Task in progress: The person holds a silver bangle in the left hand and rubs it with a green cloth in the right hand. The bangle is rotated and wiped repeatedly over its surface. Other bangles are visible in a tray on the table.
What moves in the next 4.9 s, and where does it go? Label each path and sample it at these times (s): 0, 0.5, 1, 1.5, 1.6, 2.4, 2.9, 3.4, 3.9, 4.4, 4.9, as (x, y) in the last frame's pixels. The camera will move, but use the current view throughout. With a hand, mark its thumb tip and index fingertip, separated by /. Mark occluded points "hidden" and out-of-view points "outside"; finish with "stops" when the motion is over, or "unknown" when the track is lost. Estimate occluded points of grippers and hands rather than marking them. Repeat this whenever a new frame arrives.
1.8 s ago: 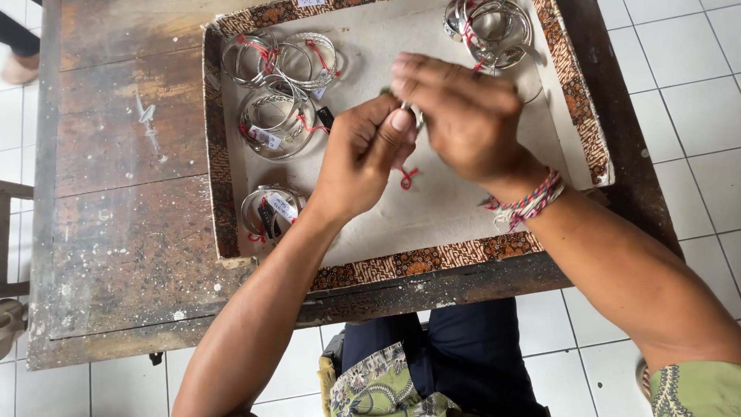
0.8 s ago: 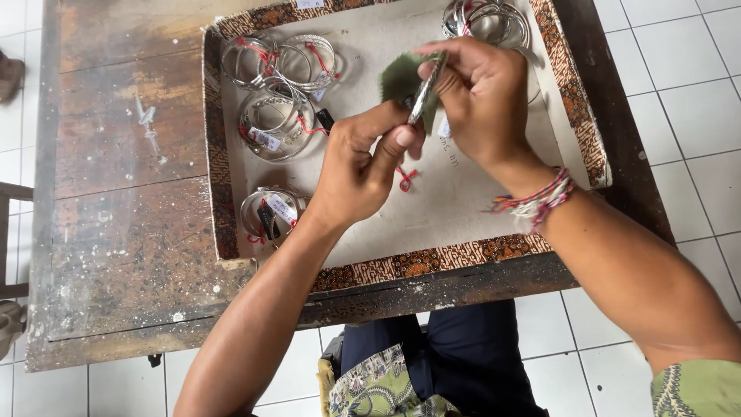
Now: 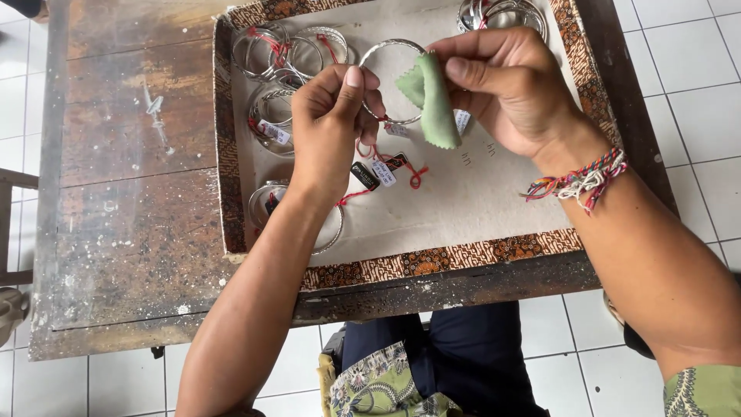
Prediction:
silver bangle: (396, 81) (408, 97) (416, 96) (427, 84) (426, 88) (423, 103) (418, 92) (422, 103) (420, 114) (418, 117) (402, 104)
green polishing cloth: (432, 100) (429, 111) (430, 115) (438, 94) (436, 95) (424, 98) (431, 91) (471, 31) (422, 83) (411, 97) (432, 97)
left hand: (358, 70)/(376, 90) (380, 82)/(396, 108) (403, 85)/(421, 97) (413, 101)/(430, 130) (413, 103)/(427, 135) (420, 109)/(423, 144) (410, 100)/(414, 135) (405, 94)/(407, 135) (409, 98)/(408, 137) (413, 101)/(408, 141) (380, 76)/(395, 112)
right hand: (449, 68)/(428, 51) (429, 77)/(430, 77) (425, 73)/(431, 75) (438, 58)/(442, 65) (435, 63)/(439, 68) (443, 69)/(422, 75) (432, 74)/(432, 53) (494, 7)/(503, 14) (414, 87)/(419, 70) (425, 83)/(399, 79) (426, 113)/(430, 104)

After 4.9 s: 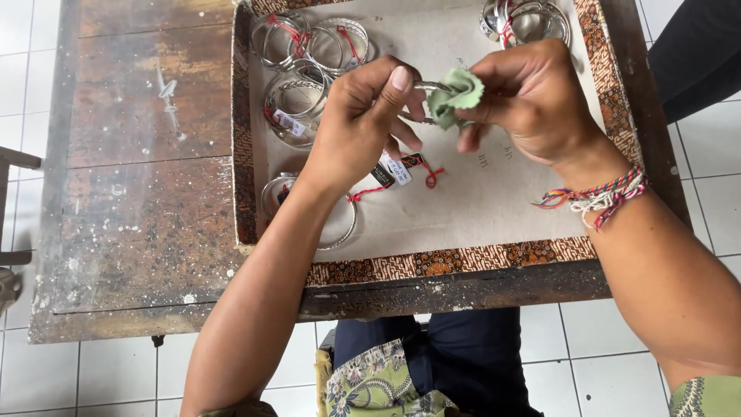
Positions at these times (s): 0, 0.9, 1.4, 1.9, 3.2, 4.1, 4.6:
silver bangle: (426, 102) (433, 104) (448, 111) (448, 114) (443, 106) (434, 119) (444, 113)
green polishing cloth: (454, 97) (462, 123) (480, 115) (479, 124) (473, 112) (450, 130) (483, 116)
left hand: (407, 73)/(417, 110) (443, 117)/(431, 132) (435, 114)/(405, 142) (432, 116)/(404, 148) (429, 105)/(406, 142) (406, 132)/(426, 135) (418, 106)/(412, 141)
right hand: (447, 113)/(451, 103) (458, 116)/(483, 144) (473, 110)/(478, 138) (475, 120)/(473, 143) (469, 102)/(488, 132) (434, 123)/(475, 134) (484, 107)/(464, 113)

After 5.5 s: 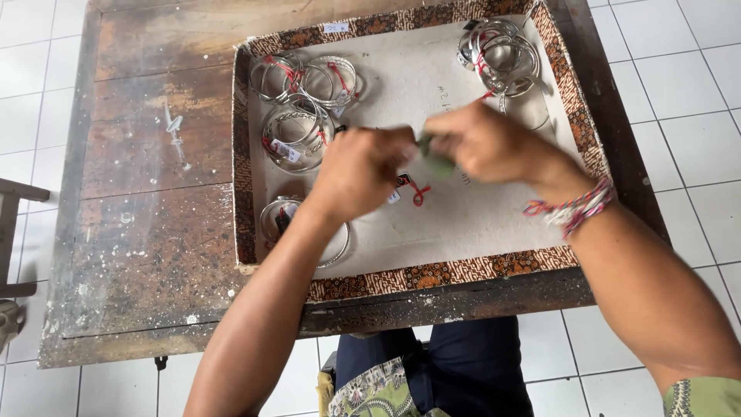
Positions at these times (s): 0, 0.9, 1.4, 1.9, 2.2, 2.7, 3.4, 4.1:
silver bangle: (417, 144) (423, 132) (422, 134) (430, 126) (422, 137) (427, 130) (423, 141) (429, 143)
green polishing cloth: (435, 155) (454, 129) (445, 145) (464, 124) (437, 160) (456, 133) (430, 158) (441, 149)
left hand: (400, 155)/(412, 157) (398, 130)/(405, 158) (408, 139)/(401, 158) (399, 125)/(415, 145) (419, 147)/(416, 159) (405, 134)/(405, 160) (391, 164)/(409, 152) (405, 156)/(418, 160)
right hand: (437, 139)/(418, 149) (452, 116)/(441, 145) (440, 135)/(434, 156) (462, 112)/(464, 146) (447, 142)/(440, 157) (453, 124)/(460, 153) (423, 145)/(464, 154) (436, 144)/(438, 161)

